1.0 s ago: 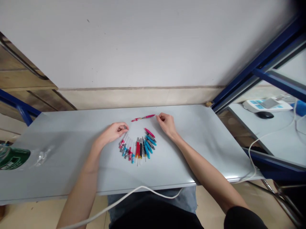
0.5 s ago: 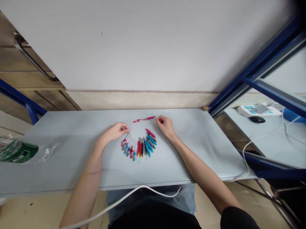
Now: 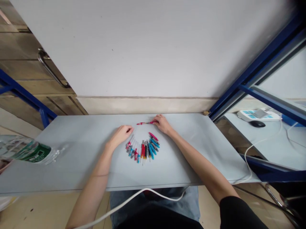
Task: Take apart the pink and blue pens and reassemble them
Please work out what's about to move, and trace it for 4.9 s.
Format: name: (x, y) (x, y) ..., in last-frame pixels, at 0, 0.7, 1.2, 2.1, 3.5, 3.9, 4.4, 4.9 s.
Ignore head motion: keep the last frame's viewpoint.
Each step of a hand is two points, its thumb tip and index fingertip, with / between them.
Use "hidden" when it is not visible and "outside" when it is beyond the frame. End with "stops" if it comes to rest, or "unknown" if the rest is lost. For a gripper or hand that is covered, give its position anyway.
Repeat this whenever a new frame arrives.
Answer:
pink pen grip section: (153, 122) (147, 128) (146, 129) (145, 130) hidden hidden hidden hidden
left hand: (133, 128)/(132, 133) (138, 128)/(140, 130) (136, 132)/(139, 134) (138, 131)/(141, 134) (142, 131)/(143, 133) (131, 131)/(138, 130) (129, 129)/(135, 129) (129, 130)/(135, 129)
right hand: (154, 121)/(152, 122) (147, 126)/(146, 129) (146, 129)/(144, 128) (145, 130)/(144, 131) (149, 130)/(146, 132) (154, 125)/(151, 128) (150, 136)/(145, 137) (146, 146)/(147, 150)

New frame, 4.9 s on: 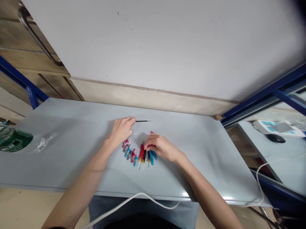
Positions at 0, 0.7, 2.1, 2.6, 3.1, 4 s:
pink pen grip section: hidden (162, 129) (155, 133) stops
black ink refill: (141, 121) (141, 121) (147, 122) (166, 124) (148, 142) (145, 152)
left hand: (128, 126)/(135, 126) (128, 125)/(134, 126) (139, 125)/(141, 128) (136, 121)/(141, 114) (133, 123)/(134, 119) (130, 125)/(131, 123)
right hand: (146, 147)/(146, 153) (162, 130)/(158, 124) (157, 124)/(155, 120) (171, 116)/(165, 121) (146, 137)/(150, 147) (143, 145)/(145, 145)

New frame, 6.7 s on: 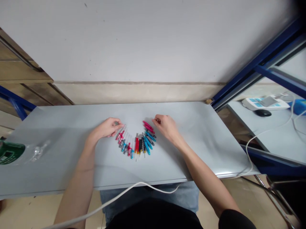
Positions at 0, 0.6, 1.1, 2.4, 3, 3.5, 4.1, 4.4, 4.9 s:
left hand: (125, 126)/(120, 130) (127, 128)/(119, 131) (126, 125)/(120, 130) (123, 117)/(121, 125) (124, 117)/(123, 123) (118, 119)/(119, 110) (114, 117)/(111, 112) (110, 118)/(111, 114) (113, 117)/(113, 110)
right hand: (155, 120)/(156, 125) (156, 121)/(157, 126) (156, 121)/(156, 126) (158, 115)/(156, 116) (165, 115)/(159, 116) (164, 114)/(161, 107) (167, 118)/(163, 119) (163, 117)/(159, 118) (166, 119)/(159, 111)

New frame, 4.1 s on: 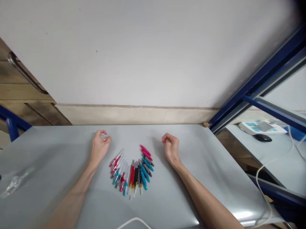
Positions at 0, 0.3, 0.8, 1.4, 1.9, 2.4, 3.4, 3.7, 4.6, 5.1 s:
clear pen barrel with pink clip: (116, 158) (116, 158) (116, 158) (116, 158) (116, 158) (116, 158) (116, 158) (116, 157) (114, 146) hidden
left hand: (110, 140)/(107, 134) (105, 142)/(107, 137) (109, 140)/(110, 132) (103, 147)/(110, 140) (107, 140)/(110, 137) (106, 133)/(108, 135) (114, 139)/(117, 139) (120, 147)/(118, 149) (118, 146)/(114, 148) (119, 141)/(119, 142)
right hand: (165, 142)/(161, 143) (161, 141)/(157, 142) (164, 144)/(156, 134) (165, 145)/(160, 130) (164, 139)/(160, 139) (163, 135)/(160, 138) (159, 140)/(155, 137) (159, 140)/(155, 137) (160, 140)/(155, 141) (139, 168)/(137, 171)

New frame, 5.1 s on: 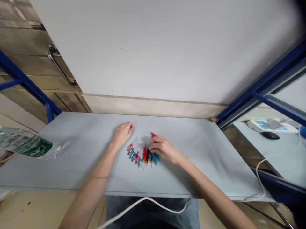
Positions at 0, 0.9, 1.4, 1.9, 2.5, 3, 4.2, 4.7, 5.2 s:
right hand: (151, 148)/(150, 151) (147, 163)/(146, 151) (147, 168)/(144, 152) (146, 168)/(146, 158) (147, 166)/(147, 159) (147, 167)/(145, 152) (146, 167)/(143, 144) (146, 166)/(143, 145) (145, 163)/(145, 146)

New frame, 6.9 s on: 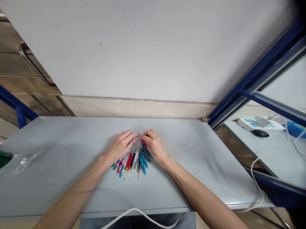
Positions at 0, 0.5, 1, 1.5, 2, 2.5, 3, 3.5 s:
black ink refill: (147, 135) (150, 137) (140, 136) (140, 139) (137, 137) stops
left hand: (136, 139)/(139, 138) (137, 140)/(138, 141) (134, 138)/(135, 138) (136, 140)/(139, 141) (134, 138)/(136, 139) (133, 137)/(134, 139) stops
right hand: (146, 137)/(138, 137) (145, 141)/(135, 137) (146, 135)/(141, 135) (141, 138)/(138, 138) (144, 136)/(141, 138) (146, 134)/(143, 134) (145, 132)/(144, 129) (140, 140)/(139, 136)

